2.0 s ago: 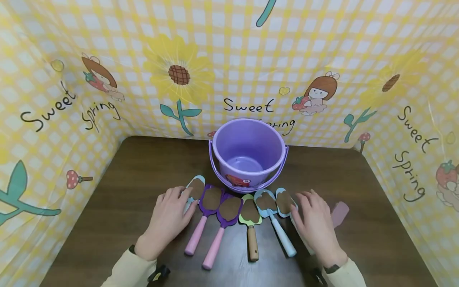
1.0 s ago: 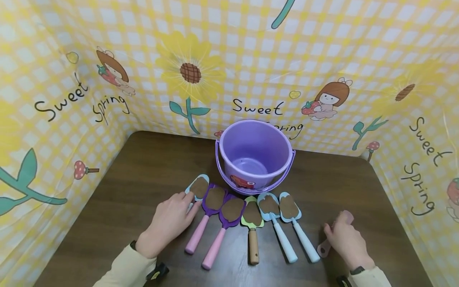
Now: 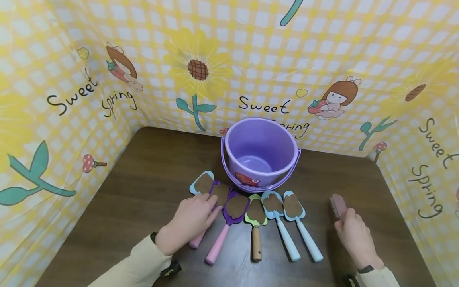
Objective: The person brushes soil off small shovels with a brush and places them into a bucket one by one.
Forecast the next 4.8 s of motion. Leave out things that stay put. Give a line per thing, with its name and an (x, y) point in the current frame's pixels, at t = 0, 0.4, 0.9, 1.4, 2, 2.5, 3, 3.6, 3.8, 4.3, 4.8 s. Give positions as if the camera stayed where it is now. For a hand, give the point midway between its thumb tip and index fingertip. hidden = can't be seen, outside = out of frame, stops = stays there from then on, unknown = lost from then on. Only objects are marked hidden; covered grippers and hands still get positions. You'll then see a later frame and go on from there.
pink scrubbing brush: (341, 210) (342, 208) (338, 206) (333, 210) (336, 212) (336, 212) (337, 213) (332, 205) (329, 204) (319, 200) (302, 203)
light blue toy shovel: (300, 224) (300, 224) (300, 224) (301, 225) (300, 225) (300, 225) (297, 221) (284, 216) (276, 215) (269, 211) (269, 206)
brown patch of soil: (293, 205) (293, 205) (293, 205) (291, 205) (292, 205) (296, 206) (300, 206) (297, 207) (289, 206) (284, 204) (283, 203)
left hand: (209, 207) (250, 220) (299, 223) (312, 235) (306, 235) (307, 234) (294, 229) (274, 219) (264, 219) (253, 215) (255, 208)
right hand: (335, 220) (334, 216) (331, 215) (328, 219) (330, 221) (331, 221) (331, 221) (327, 214) (325, 214) (315, 209) (299, 212)

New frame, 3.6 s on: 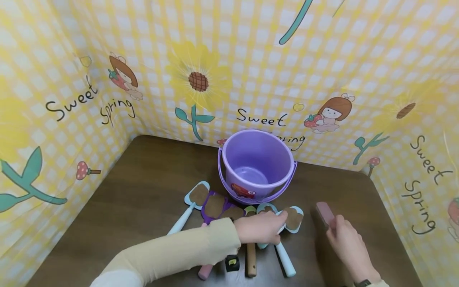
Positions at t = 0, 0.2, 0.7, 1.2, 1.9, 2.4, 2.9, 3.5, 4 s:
pink scrubbing brush: (328, 218) (325, 216) (315, 212) (299, 215) (295, 214) (291, 212) (299, 209) (298, 208) (295, 212)
light blue toy shovel: (281, 228) (273, 227) (266, 222) (265, 217) (273, 214) (273, 210) (274, 210) stops
brown patch of soil: (293, 218) (286, 218) (281, 215) (280, 214) (287, 212) (294, 207) (287, 208) (290, 206) (298, 202)
left hand: (271, 231) (260, 230) (249, 227) (252, 219) (264, 215) (265, 211) (267, 213) stops
right hand: (324, 226) (321, 226) (311, 221) (295, 224) (289, 224) (285, 221) (292, 220) (292, 219) (290, 224)

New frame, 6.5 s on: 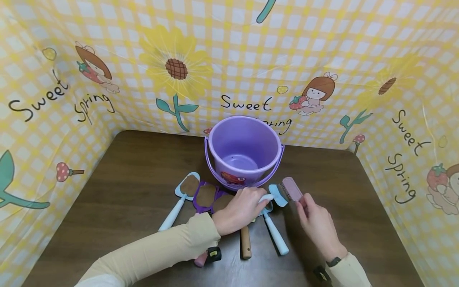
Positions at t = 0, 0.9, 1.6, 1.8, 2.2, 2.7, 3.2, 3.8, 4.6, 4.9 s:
pink scrubbing brush: (296, 194) (298, 192) (306, 194) (309, 195) (302, 193) (295, 195) (285, 197) (284, 195) (285, 195) (289, 192)
brown patch of soil: (283, 191) (286, 190) (293, 189) (297, 190) (292, 193) hidden hidden hidden hidden hidden
right hand: (290, 204) (292, 204) (300, 203) (302, 203) (296, 204) (289, 206) (282, 208) (281, 206) (283, 206) (287, 204)

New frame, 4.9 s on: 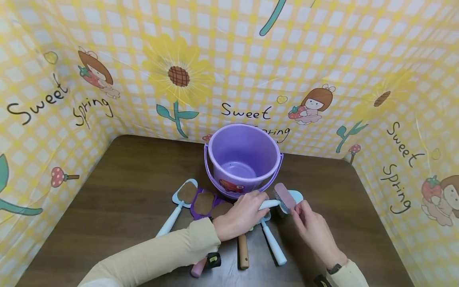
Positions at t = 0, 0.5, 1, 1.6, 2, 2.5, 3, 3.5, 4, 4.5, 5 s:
pink scrubbing brush: (288, 200) (290, 200) (302, 201) (299, 201) (291, 204) (308, 200) (308, 197) (295, 198) (292, 199) (297, 198) (297, 198)
right hand: (285, 212) (286, 212) (295, 211) (293, 212) (288, 215) (303, 211) (304, 210) (290, 212) stops

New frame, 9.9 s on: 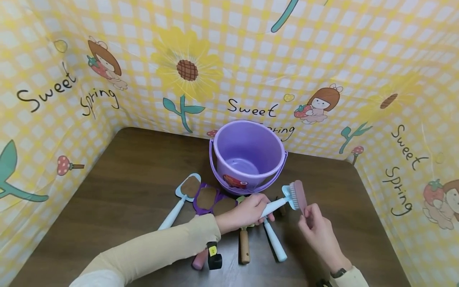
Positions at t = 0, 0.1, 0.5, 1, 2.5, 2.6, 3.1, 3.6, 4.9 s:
light blue toy shovel: (276, 205) (276, 205) (277, 206) (277, 208) (243, 148) (242, 148) (240, 163) (237, 162) (246, 169)
left hand: (262, 203) (261, 203) (261, 204) (261, 205) (231, 147) (229, 150) (233, 159) (231, 150) (237, 155)

